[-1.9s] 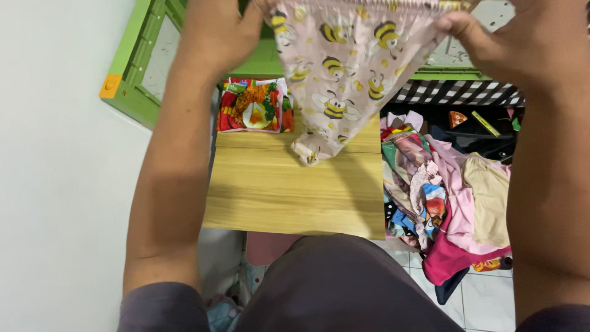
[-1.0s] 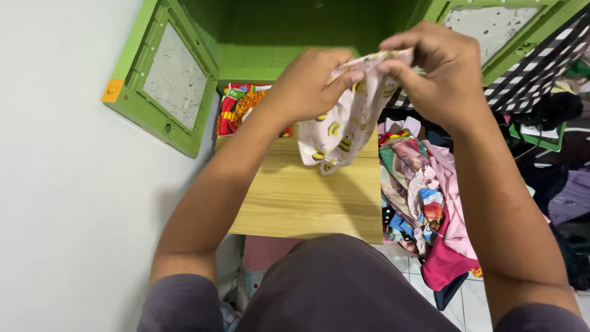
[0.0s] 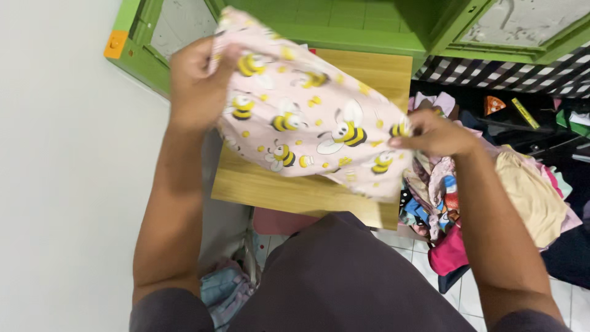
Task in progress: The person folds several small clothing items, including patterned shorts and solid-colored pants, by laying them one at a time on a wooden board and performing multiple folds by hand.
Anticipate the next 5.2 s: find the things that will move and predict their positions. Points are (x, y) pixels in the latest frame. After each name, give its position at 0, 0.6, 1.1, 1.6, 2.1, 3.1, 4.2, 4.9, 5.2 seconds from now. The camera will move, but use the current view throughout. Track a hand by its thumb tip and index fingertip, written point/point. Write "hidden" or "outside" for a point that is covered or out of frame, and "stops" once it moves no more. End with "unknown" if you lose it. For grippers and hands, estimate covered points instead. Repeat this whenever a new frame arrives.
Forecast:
pink bee-print pants: (312, 118) (311, 148) (319, 145) (317, 148) (316, 154) (322, 154) (320, 153) (298, 149) (292, 153)
left hand: (239, 47)/(245, 54) (245, 133)/(234, 119) (241, 145)/(227, 131) (241, 157)/(228, 140) (298, 165)/(296, 140) (303, 183)/(302, 181) (335, 174)/(335, 145) (298, 150)/(300, 147) (281, 156)/(278, 155)
right hand: (392, 145)/(391, 145) (385, 149)/(391, 138) (410, 141)/(415, 139) (399, 166)/(412, 155) (334, 171)/(340, 146) (416, 159)/(416, 161) (393, 157)/(396, 154) (306, 183)/(300, 161) (324, 179)/(321, 160)

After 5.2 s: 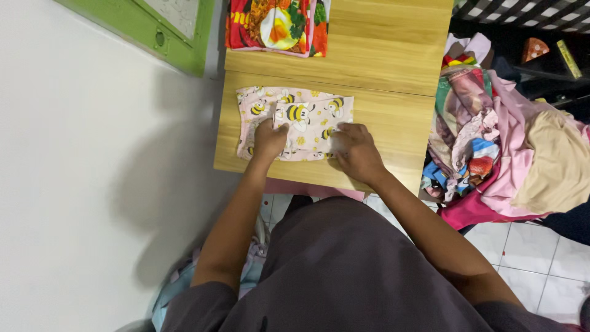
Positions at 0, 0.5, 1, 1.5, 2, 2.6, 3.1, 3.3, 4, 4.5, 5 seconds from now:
pink bee-print pants: (300, 124) (298, 126) (289, 126) (305, 123) (285, 118) (274, 123) (279, 126) (275, 128) (269, 116) (268, 69) (264, 27)
left hand: (286, 125)/(282, 123) (282, 121)/(281, 115) (264, 130)/(259, 126) (285, 139)/(283, 128) (271, 126)/(270, 124) (274, 135)/(261, 113) (273, 144)/(249, 123) (265, 152)/(241, 140) (235, 121)/(240, 120) (249, 69)/(250, 65) (246, 42)/(234, 30)
right hand: (336, 154)/(334, 133) (337, 150)/(351, 126) (331, 137)/(339, 130) (352, 128)/(356, 126) (272, 155)/(270, 139) (288, 136)/(283, 107) (287, 133)/(292, 106) (284, 145)/(291, 118) (279, 119)/(276, 115) (301, 60)/(299, 57) (292, 43)/(303, 21)

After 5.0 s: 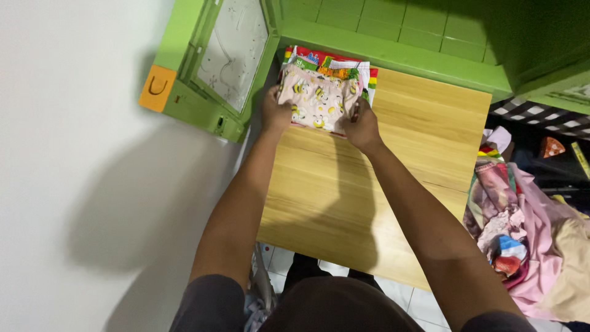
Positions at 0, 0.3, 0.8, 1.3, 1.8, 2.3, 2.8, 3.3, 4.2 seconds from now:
pink bee-print pants: (318, 100) (323, 96) (338, 101) stops
beige shorts: (573, 266) (573, 266) (573, 266) (573, 266) (548, 269) (580, 265) (525, 269) (476, 265) (485, 281)
left hand: (291, 100)/(281, 87) (294, 101)/(281, 73) (343, 136)/(335, 106) (426, 257)/(435, 230) (512, 317)/(525, 305) (542, 283)/(533, 277) (566, 280)/(567, 275) (512, 267)/(488, 269) (518, 300)/(497, 289)
right hand: (342, 118)/(355, 99) (344, 116)/(367, 85) (361, 163)/(372, 138) (491, 261)/(506, 252) (572, 314)/outside outside (566, 309)/(576, 299) (534, 276)/(532, 264) outside

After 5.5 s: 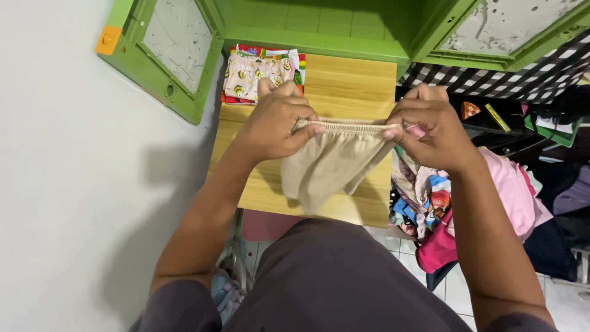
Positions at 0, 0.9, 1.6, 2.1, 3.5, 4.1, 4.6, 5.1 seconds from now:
beige shorts: (332, 161) (341, 134) (339, 117) (323, 165) (285, 108) (246, 78) (240, 72) (272, 77)
left hand: (322, 134)/(314, 126) (330, 119)/(324, 111) (316, 157)/(315, 154) (308, 206)/(309, 201) (279, 121)/(280, 118) (237, 96)/(236, 94) (249, 102)/(243, 81) (306, 153)/(295, 130)
right hand: (382, 137)/(387, 131) (389, 128)/(390, 122) (366, 159)/(365, 155) (354, 212)/(352, 204) (305, 123)/(305, 124) (269, 97)/(271, 93) (269, 119)/(264, 91) (334, 169)/(343, 149)

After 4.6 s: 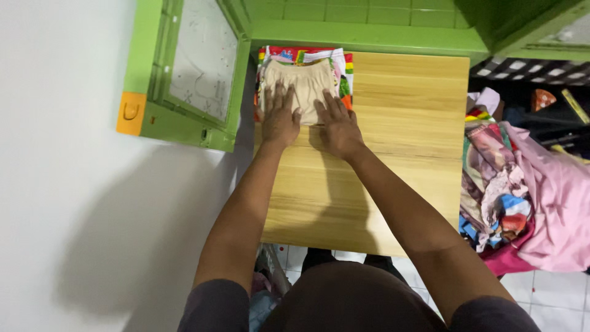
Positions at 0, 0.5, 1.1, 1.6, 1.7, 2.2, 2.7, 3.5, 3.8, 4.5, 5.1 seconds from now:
beige shorts: (300, 89) (344, 100) stops
light pink cargo pants: (556, 203) (556, 203) (523, 198) (508, 194) (511, 196) (481, 189) (460, 154) (466, 144) (488, 117) (506, 104) (498, 100)
left hand: (299, 111)/(290, 85) (368, 176)/(356, 149) (480, 240)/(489, 219) (536, 231)/(528, 229) (549, 228)/(546, 224) outside (560, 168)/(558, 141) (537, 181)/(556, 170) outside outside outside
right hand: (324, 134)/(319, 100) (404, 199)/(415, 175) (545, 252)/(565, 251) (544, 262)/(550, 257) (555, 268)/(567, 267) outside outside outside outside outside outside

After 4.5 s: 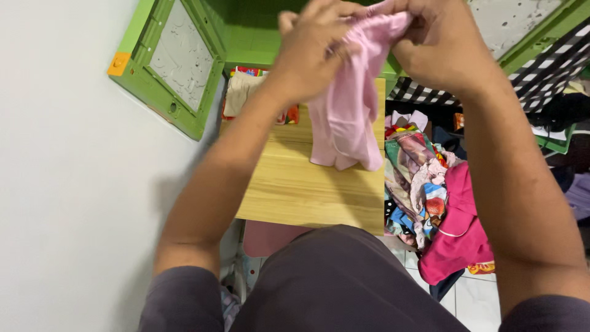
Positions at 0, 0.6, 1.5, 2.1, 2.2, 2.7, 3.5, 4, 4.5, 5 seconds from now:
light pink cargo pants: (350, 97) (336, 89) (352, 106) (342, 83) (339, 78) (353, 113) (343, 120) (311, 159) (304, 174) (304, 166)
left hand: (358, 47)/(356, 32) (290, 20)/(306, 26) (340, 41)/(330, 42) (311, 19)/(303, 14) (312, 15)/outside (381, 66)/(363, 36) (357, 42)/(358, 23) (223, 130)/(229, 141) (239, 175)/(228, 166) (249, 190)/(251, 188)
right hand: (390, 43)/(385, 34) (423, 31)/(409, 44) (393, 60)/(403, 54) (408, 42)/(423, 33) (413, 30)/(417, 22) (382, 34)/(382, 20) (349, 148)/(347, 117) (374, 158)/(378, 159) (372, 174)/(387, 168) (371, 193)/(372, 188)

